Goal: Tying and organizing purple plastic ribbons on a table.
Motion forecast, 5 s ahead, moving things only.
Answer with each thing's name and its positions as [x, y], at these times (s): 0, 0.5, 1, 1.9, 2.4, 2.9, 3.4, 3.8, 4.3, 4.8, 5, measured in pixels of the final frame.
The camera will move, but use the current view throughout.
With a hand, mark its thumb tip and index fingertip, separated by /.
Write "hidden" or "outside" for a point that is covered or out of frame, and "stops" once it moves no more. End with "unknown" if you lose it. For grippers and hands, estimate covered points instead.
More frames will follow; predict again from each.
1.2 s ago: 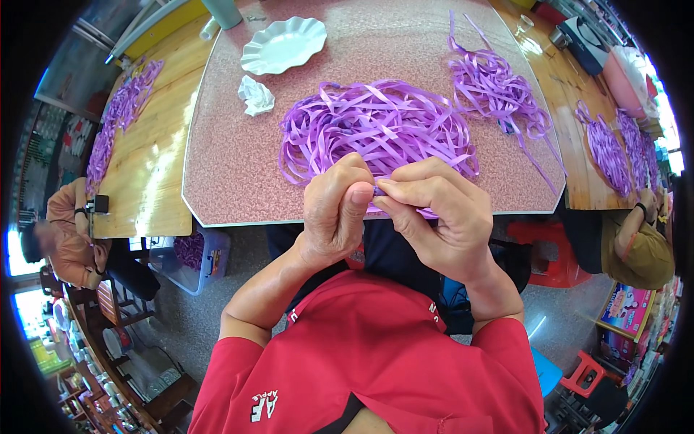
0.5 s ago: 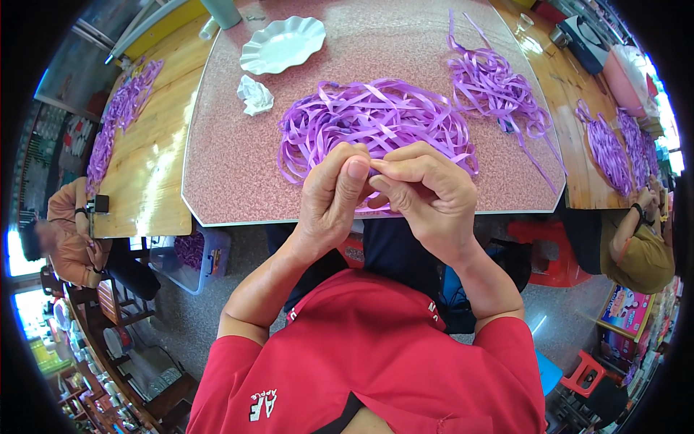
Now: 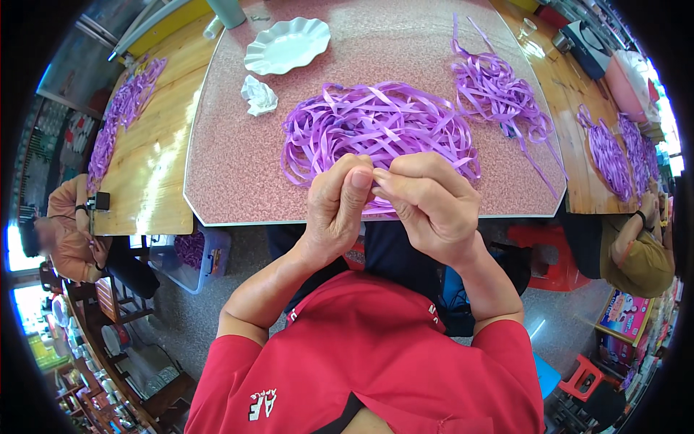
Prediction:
purple ribbon with small clasp: [375, 187] [380, 177] [388, 188] [388, 200] [385, 170] hidden hidden hidden hidden hidden hidden
purple ribbon strand: hidden hidden hidden hidden hidden [524, 128] [521, 64] [458, 94] [412, 152] stops
left hand: [364, 175]/[379, 183] [358, 171]/[382, 179] [382, 196]/[379, 180] [389, 206]/[385, 198] [368, 161]/[382, 170] [316, 137]/[307, 112] [368, 158]/[367, 129] [435, 131]/[408, 71] [381, 128]/[397, 116] [368, 140]/[389, 143] [380, 156]/[389, 151]
right hand: [382, 185]/[383, 177] [386, 187]/[385, 172] [394, 200]/[396, 178] [392, 206]/[394, 193] [401, 183]/[405, 158] [526, 129]/[528, 125] [527, 63]/[526, 62] [471, 100]/[468, 95] [431, 149]/[430, 150] [441, 143]/[438, 134] [440, 145]/[437, 134]

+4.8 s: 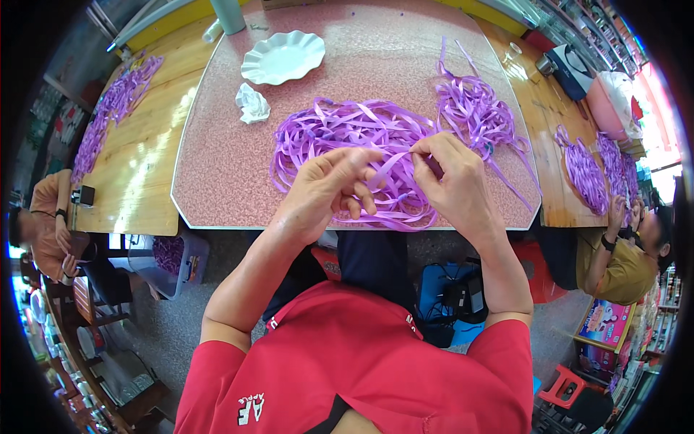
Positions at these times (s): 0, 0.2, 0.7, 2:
purple ribbon strand: [390, 163] [394, 162] [368, 172] [367, 169]
left hand: [356, 152]/[374, 156] [365, 168]/[374, 164] [363, 164]/[366, 143] [347, 177]/[352, 175]
right hand: [422, 158]/[420, 150] [421, 159]/[418, 149] [383, 182]/[379, 167] [384, 170]/[384, 162]

